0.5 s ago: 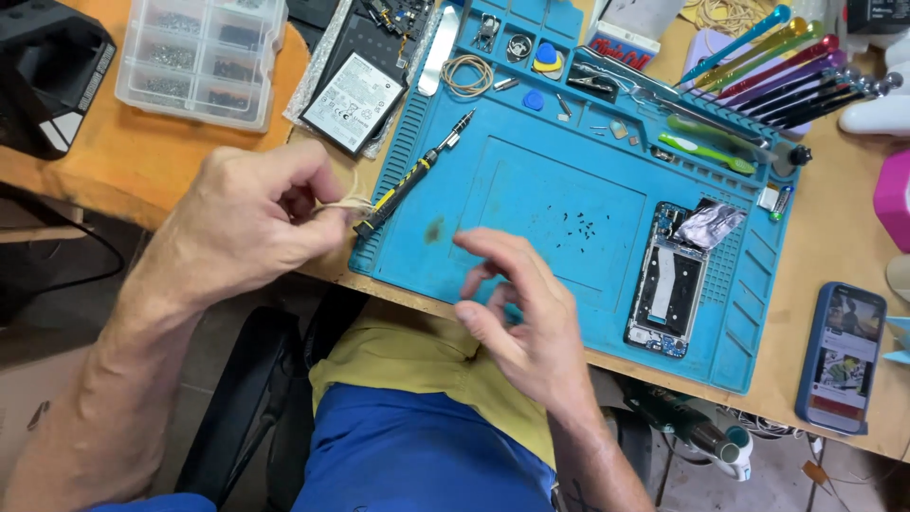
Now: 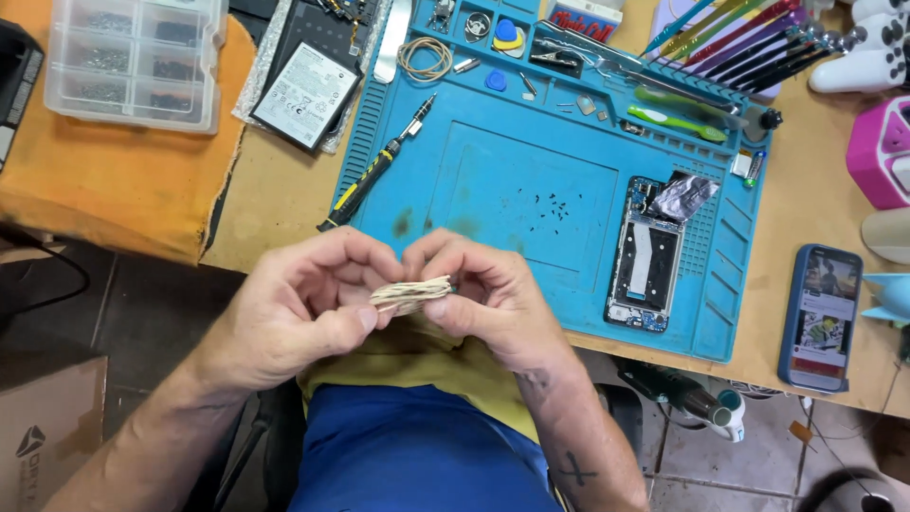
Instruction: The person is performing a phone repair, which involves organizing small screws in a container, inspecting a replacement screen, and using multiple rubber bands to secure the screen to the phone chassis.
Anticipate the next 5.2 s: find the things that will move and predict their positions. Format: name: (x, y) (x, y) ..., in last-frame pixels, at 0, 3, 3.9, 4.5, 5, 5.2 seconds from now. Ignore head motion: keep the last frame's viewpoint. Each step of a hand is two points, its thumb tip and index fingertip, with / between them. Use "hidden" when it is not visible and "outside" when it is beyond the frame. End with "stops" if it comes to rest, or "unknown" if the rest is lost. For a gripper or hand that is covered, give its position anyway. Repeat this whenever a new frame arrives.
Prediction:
bundle of beige rubber bands: (411, 293) (337, 15) (422, 261) (432, 258) (435, 263) (456, 273)
beige rubber band: hidden hidden (452, 265) (628, 196) (622, 174) (621, 171)
left hand: (381, 315)/(397, 283) outside/(297, 11) (426, 236)/(433, 235) (426, 239)/(433, 236) (432, 244)/(438, 242) (453, 257)/(462, 254)
right hand: (426, 303)/(424, 298) (500, 290)/(481, 283) (472, 273)/(480, 270) (647, 176)/(650, 169) (657, 169)/(657, 156) (634, 191)/(638, 170)

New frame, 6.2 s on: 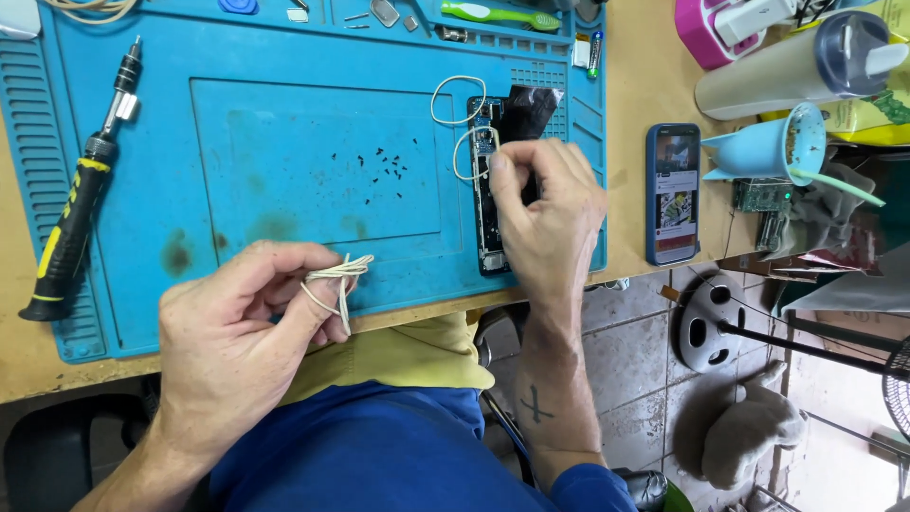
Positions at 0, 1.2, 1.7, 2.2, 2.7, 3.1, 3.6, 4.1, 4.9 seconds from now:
bundle of beige rubber bands: (337, 282) (352, 277) (344, 261) (348, 260) (348, 259) (348, 259) (344, 263) (345, 282) (358, 276)
beige rubber band: (475, 154) (483, 159) (483, 159) (482, 155) (472, 157) (462, 109) (461, 128) stops
right hand: (504, 160)/(495, 179) (397, 254)/(409, 259) (367, 268)/(379, 253) (461, 194)/(444, 176) (484, 219)/(453, 172) (490, 211)/(458, 132) (440, 244)/(407, 217) (377, 253)/(377, 263) (386, 240)/(378, 237)

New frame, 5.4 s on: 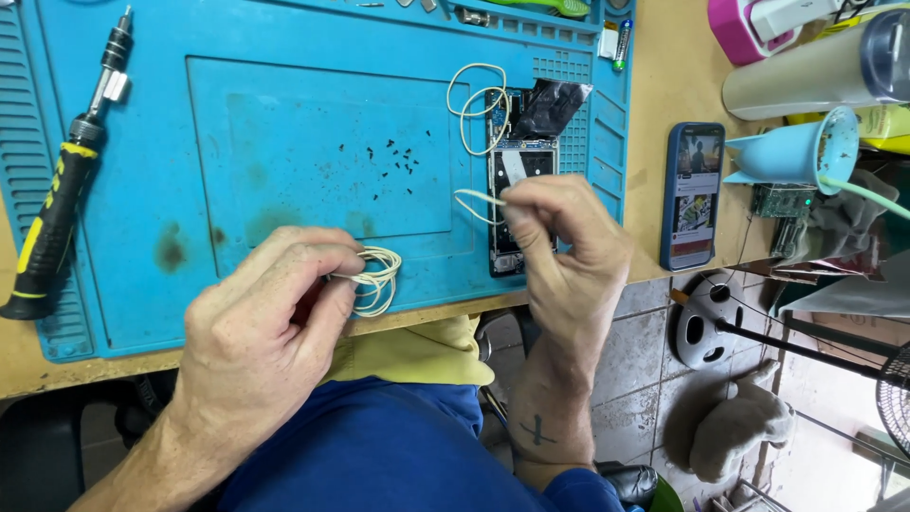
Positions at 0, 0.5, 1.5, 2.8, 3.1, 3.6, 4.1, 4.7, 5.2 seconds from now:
bundle of beige rubber bands: (373, 279) (372, 276) (369, 265) (388, 270) (387, 273) (375, 274) (395, 263) (396, 270) (382, 273)
beige rubber band: (481, 206) (478, 169) stops
beige rubber band: hidden hidden hidden hidden hidden hidden (459, 242) (401, 251) (449, 240)
left hand: (338, 267)/(354, 272) (336, 263)/(352, 270) (340, 272)/(351, 270) (351, 278)/(371, 266) (351, 274)/(369, 267) (344, 279)/(365, 272) (356, 278)/(375, 263) (376, 287)/(365, 266) (348, 269)/(366, 268)
right hand: (504, 200)/(500, 198) (521, 145)/(528, 142) (372, 273)/(394, 292) (519, 200)/(534, 226) (427, 287)/(443, 268) (398, 252)/(392, 253) (494, 223)/(491, 227) (425, 265)/(417, 262) (477, 248)/(476, 244)

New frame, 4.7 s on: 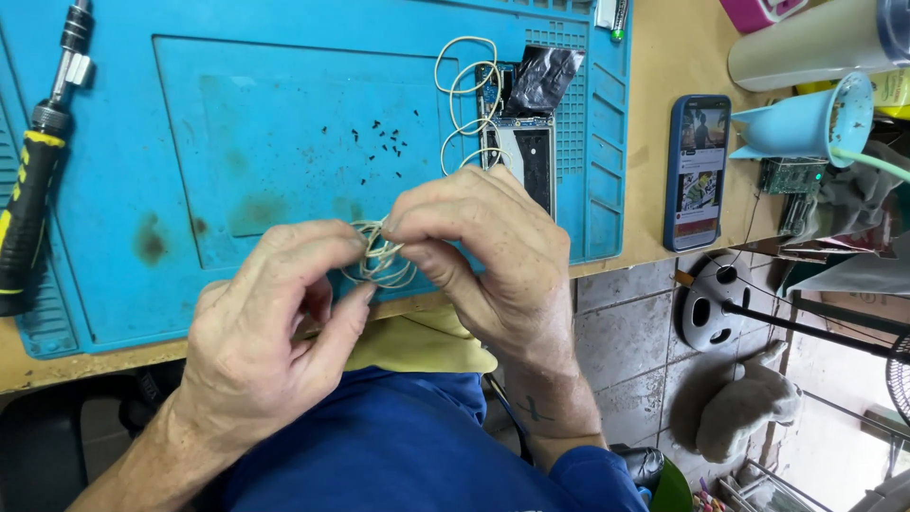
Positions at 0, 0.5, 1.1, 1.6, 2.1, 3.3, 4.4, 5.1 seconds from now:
beige rubber band: (384, 235) (434, 221) (483, 212) (476, 201) stops
left hand: (363, 274)/(348, 252) (332, 256)/(350, 255) (324, 253)/(353, 258) (333, 253)/(355, 259) stops
right hand: (405, 248)/(399, 246) (463, 229)/(463, 226) (495, 184)/(504, 180) (482, 213)/(500, 186) (395, 254)/(396, 259) (513, 212)/(518, 215) (513, 127)/(516, 156) (509, 125)/(511, 153)

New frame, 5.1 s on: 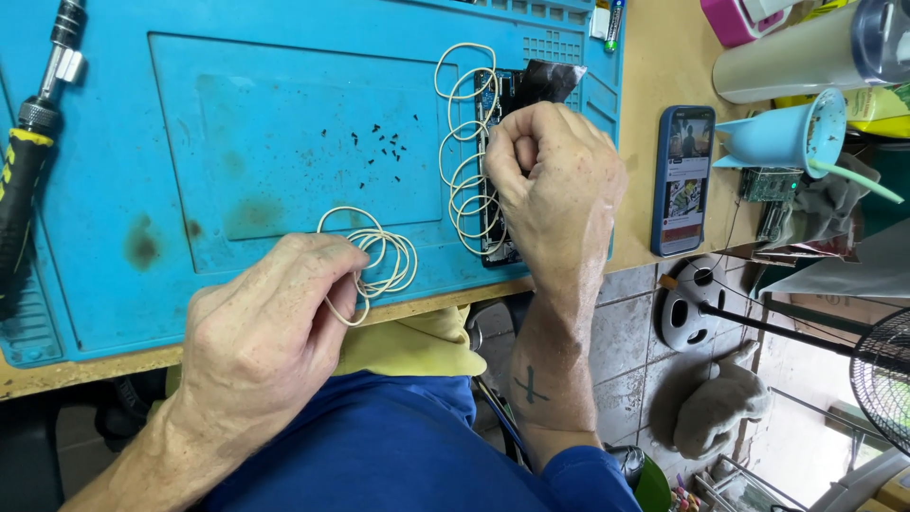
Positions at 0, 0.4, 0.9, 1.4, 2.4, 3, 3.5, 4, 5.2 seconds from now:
beige rubber band: (466, 154) (463, 154) (468, 96) hidden hidden hidden hidden hidden hidden
beige rubber band: hidden hidden hidden hidden (400, 254) (475, 133) (463, 116) stops
left hand: (337, 258)/(358, 261) (340, 258)/(359, 259) (337, 257)/(357, 260) (346, 274)/(358, 277) (340, 267)/(349, 265) (336, 263)/(347, 263) stops
right hand: (508, 134)/(510, 161) (471, 118)/(475, 114) (502, 83)/(500, 88) outside (410, 231)/(413, 227) (495, 119)/(495, 114) (501, 102)/(496, 82) (529, 90)/(477, 69) (527, 103)/(474, 114)

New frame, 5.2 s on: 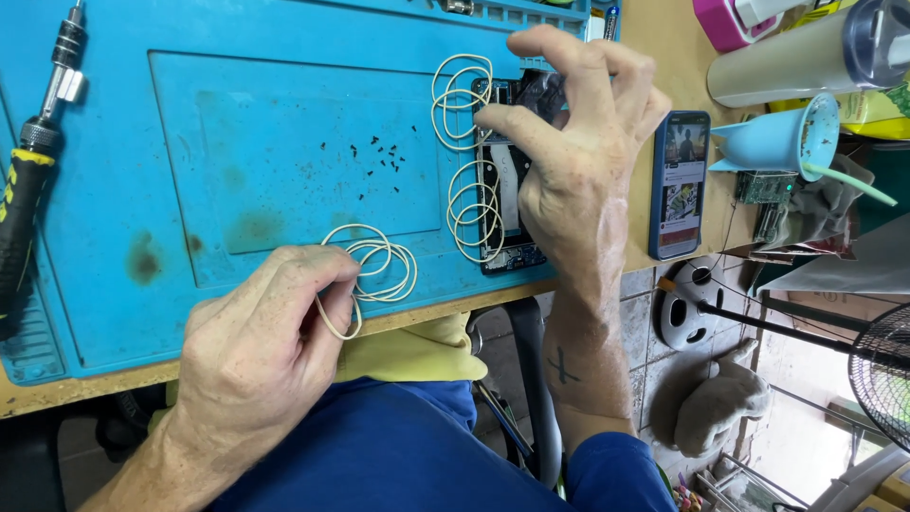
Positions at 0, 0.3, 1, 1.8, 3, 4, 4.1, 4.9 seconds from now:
beige rubber band: (473, 191) (473, 191) (473, 191) (470, 149) stops
beige rubber band: (473, 213) (473, 213) (473, 213) (473, 213) (469, 209) (468, 165) stops
beige rubber band: (479, 233) (479, 233) (479, 233) (479, 233) (479, 233) (476, 224) (476, 225) (469, 187)
right hand: (525, 113)/(473, 124) (530, 147)/(476, 151) (522, 151)/(501, 151) (494, 110)/(509, 125) (488, 177)/(500, 198) (490, 201)/(497, 207) (493, 201)/(497, 213) (471, 187)/(482, 180)

